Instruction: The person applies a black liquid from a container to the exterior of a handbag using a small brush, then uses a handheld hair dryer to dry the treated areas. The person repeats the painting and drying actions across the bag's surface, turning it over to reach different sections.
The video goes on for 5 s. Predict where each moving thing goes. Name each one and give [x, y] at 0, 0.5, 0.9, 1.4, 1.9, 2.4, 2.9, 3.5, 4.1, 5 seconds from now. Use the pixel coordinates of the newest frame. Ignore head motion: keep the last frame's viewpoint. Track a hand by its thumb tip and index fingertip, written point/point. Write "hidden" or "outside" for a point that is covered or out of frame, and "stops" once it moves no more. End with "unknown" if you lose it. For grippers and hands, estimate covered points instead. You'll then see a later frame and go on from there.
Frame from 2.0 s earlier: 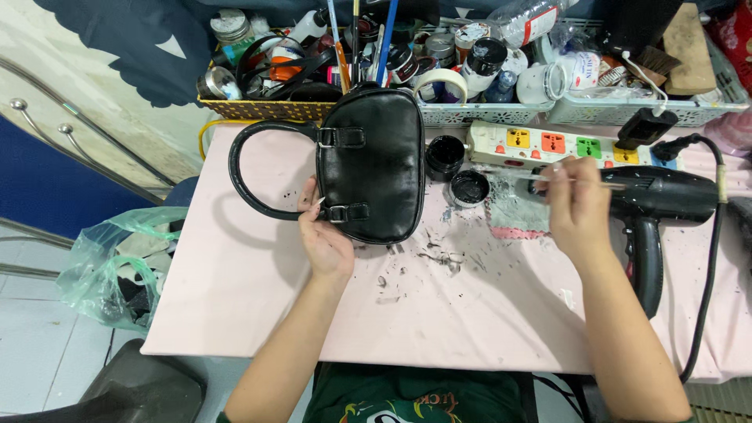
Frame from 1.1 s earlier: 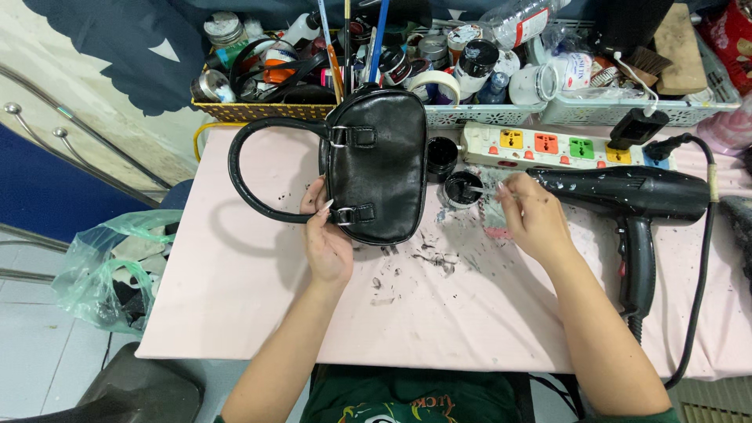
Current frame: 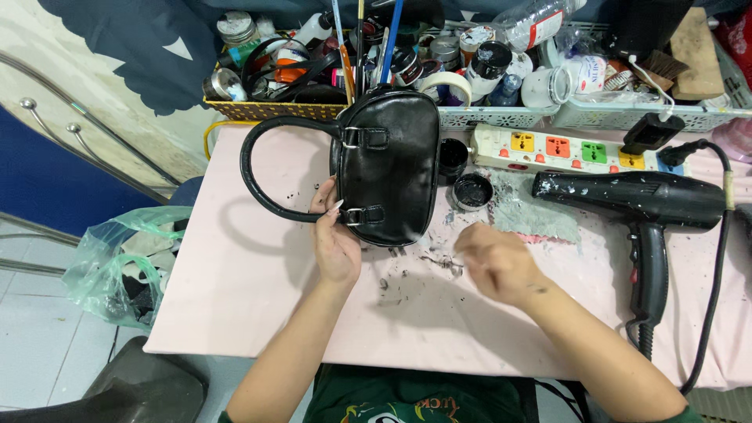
black leather handbag: [387, 167] [385, 166] [385, 166] [386, 165] [388, 164] [385, 161] [372, 158] [385, 191] [390, 196] [387, 201]
small clear-handled paintbrush: [456, 253] [474, 224] [460, 236] [458, 228] [456, 229] [516, 239] [491, 228] [486, 207] stops
black hair dryer: [644, 199] [644, 199] [644, 199] [644, 199] [644, 199] [644, 199] [644, 199] [635, 191] [603, 182] [611, 236]
left hand: [333, 211]/[332, 179] [334, 210]/[333, 179] [332, 210]/[331, 178] [334, 207]/[333, 175] [335, 207]/[336, 174] [335, 202]/[335, 169] [316, 204]/[312, 168] [332, 239]/[326, 204] [349, 242]/[347, 208] [343, 247]/[342, 212]
right hand: [457, 252]/[470, 256] [467, 221]/[480, 224] [449, 233]/[464, 233] [459, 231]/[477, 237] [455, 240]/[477, 247] [512, 223]/[514, 228] [511, 251]/[500, 235] [611, 237]/[635, 226] [589, 247]/[611, 218] [583, 270]/[612, 252]

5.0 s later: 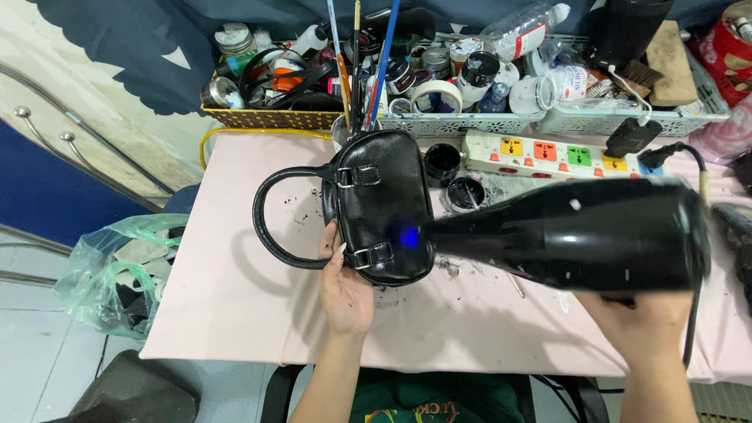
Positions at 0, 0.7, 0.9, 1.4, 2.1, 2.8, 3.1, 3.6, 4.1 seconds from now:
black hair dryer: [599, 235] [606, 252] [608, 252] [593, 253] [598, 254] [583, 256] [596, 273] [607, 264] [607, 258]
left hand: [338, 254]/[336, 220] [335, 256]/[332, 222] [336, 255]/[333, 222] [333, 255]/[329, 222] [311, 249]/[322, 213] [312, 248]/[327, 213] [321, 250]/[325, 212] [347, 253]/[332, 216] [343, 253]/[329, 220]
right hand: [574, 272]/[601, 254] [580, 283]/[606, 265] [578, 290]/[604, 270] [569, 281]/[595, 264] [563, 280]/[603, 253] [562, 285]/[609, 255] [572, 299]/[618, 272] [574, 292]/[619, 272] [573, 286]/[605, 272]

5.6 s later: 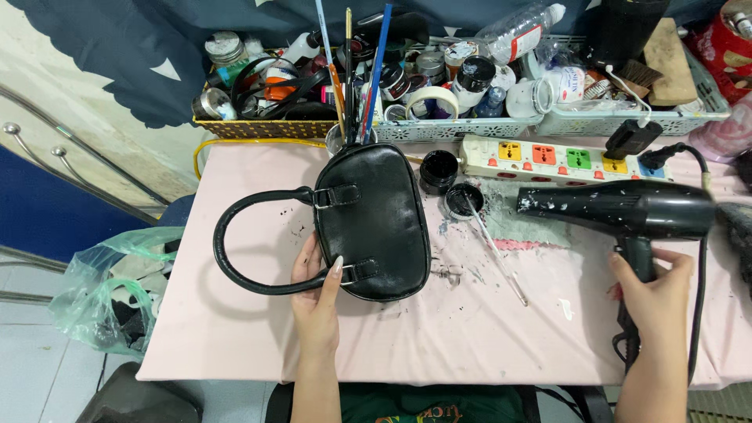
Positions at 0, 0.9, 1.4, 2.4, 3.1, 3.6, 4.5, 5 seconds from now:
small clear-handled paintbrush: [496, 250] [515, 214] [557, 209] [543, 222] [485, 275] [476, 277] [468, 265] [467, 262]
left hand: [338, 269]/[315, 236] [310, 214]/[313, 171] [305, 213]/[310, 178] [331, 226]/[333, 193] [341, 226]/[344, 190] [341, 225]/[344, 188] stops
right hand: [612, 256]/[653, 250] [528, 232]/[532, 212] [568, 201]/[553, 212] [552, 210]/[547, 218] [471, 261]/[485, 264] [459, 264]/[471, 265] [445, 250]/[455, 251] [451, 255]/[460, 253]

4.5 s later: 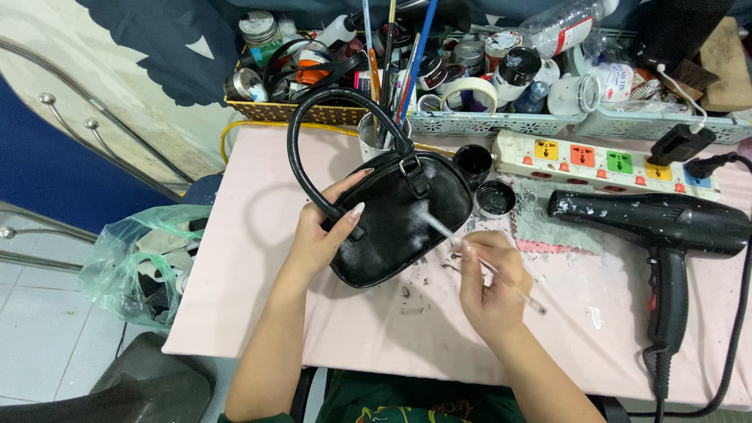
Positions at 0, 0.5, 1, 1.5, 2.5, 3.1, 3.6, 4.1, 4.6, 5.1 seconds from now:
black leather handbag: [398, 217] [398, 215] [398, 215] [393, 216] [395, 214] [401, 213] [401, 212] [399, 212] [385, 209] [372, 198]
small clear-handled paintbrush: [482, 261] [482, 260] [493, 265] [545, 206] [477, 260] [468, 272] [471, 265] [457, 248] [512, 224] [537, 259]
black hair dryer: [665, 223] [665, 223] [665, 223] [665, 223] [665, 223] [665, 223] [665, 223] [665, 223] [665, 223] [649, 208]
left hand: [358, 211]/[363, 175] [360, 208]/[363, 173] [357, 207]/[362, 172] [351, 207]/[355, 174] [354, 204]/[357, 170] [361, 205]/[366, 171] [363, 206]/[370, 172] [360, 202]/[365, 169] [343, 193]/[354, 171] [285, 208]/[302, 178]
right hand: [462, 245]/[472, 247] [466, 250]/[476, 249] [476, 251]/[483, 257] [529, 204]/[540, 205] [474, 276]/[486, 275] [444, 268]/[459, 264] [446, 261]/[464, 253] [446, 250]/[462, 248] [530, 239]/[524, 226] [613, 250]/[668, 241]

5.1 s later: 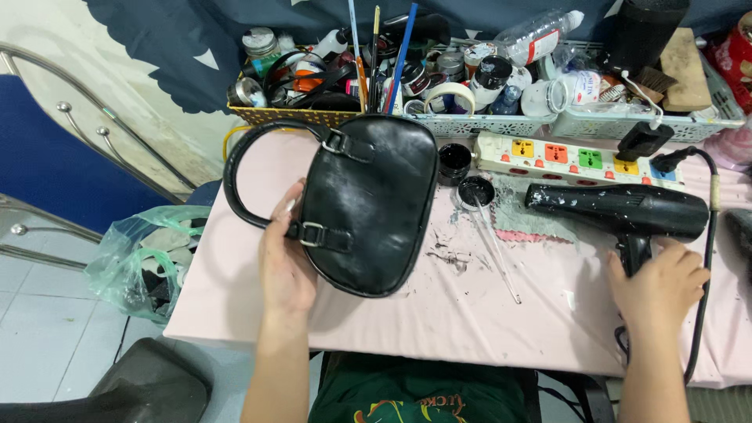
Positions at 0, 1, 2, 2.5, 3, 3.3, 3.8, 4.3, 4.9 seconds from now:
black leather handbag: [368, 204] [403, 221] [394, 232] [391, 236] [396, 236] stops
black hair dryer: [633, 210] [653, 202] [614, 189] [566, 176] [575, 185] [570, 190] [616, 194] [618, 203] [624, 188]
left hand: [284, 213]/[301, 186] [367, 249]/[373, 224] [335, 231]/[349, 214] [336, 237]/[345, 217] [342, 238]/[351, 218] [344, 240]/[353, 219] [342, 238]/[353, 217] [344, 236]/[355, 215] [338, 239]/[352, 217]
right hand: [606, 256]/[659, 246] [612, 268]/[640, 248] [590, 251]/[614, 231] [565, 243]/[588, 213] [587, 253]/[603, 223] [574, 254]/[594, 229] [619, 258]/[638, 236] [619, 259]/[639, 242] [598, 247]/[618, 239]

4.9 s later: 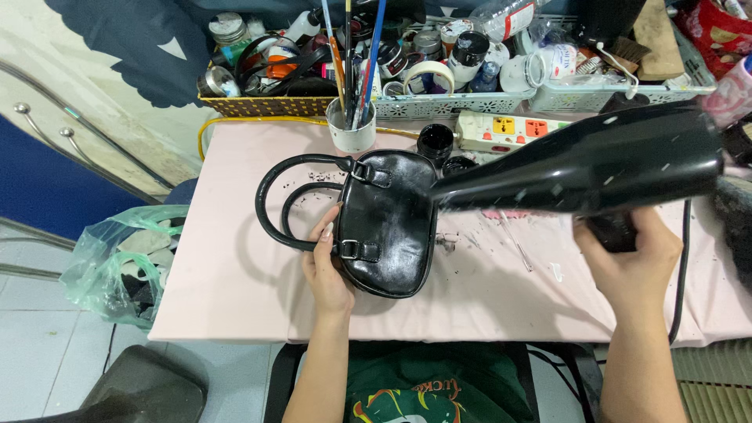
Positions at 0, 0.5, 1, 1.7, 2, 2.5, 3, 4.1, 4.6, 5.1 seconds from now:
black leather handbag: [387, 223] [380, 211] [387, 202] [376, 193] [378, 197] [385, 200] stops
small clear-handled paintbrush: [510, 235] [510, 235] [500, 223] [533, 160] [527, 169] [525, 186] [520, 186] [493, 230] [504, 174] [499, 174]
black hair dryer: [605, 162] [616, 183] [622, 191] stops
left hand: [326, 232]/[339, 209] [311, 234]/[320, 206] [322, 214]/[333, 194] [337, 229]/[340, 203] [354, 238]/[352, 209] [370, 249]/[363, 214] stops
right hand: [582, 223]/[601, 213] [601, 226]/[639, 220] [497, 237]/[507, 233] [536, 185]/[524, 167] [525, 186]/[529, 182] [498, 193]/[506, 200] [508, 200]/[512, 202] [485, 256]/[498, 257] [493, 188]/[505, 195] [482, 187]/[492, 193]

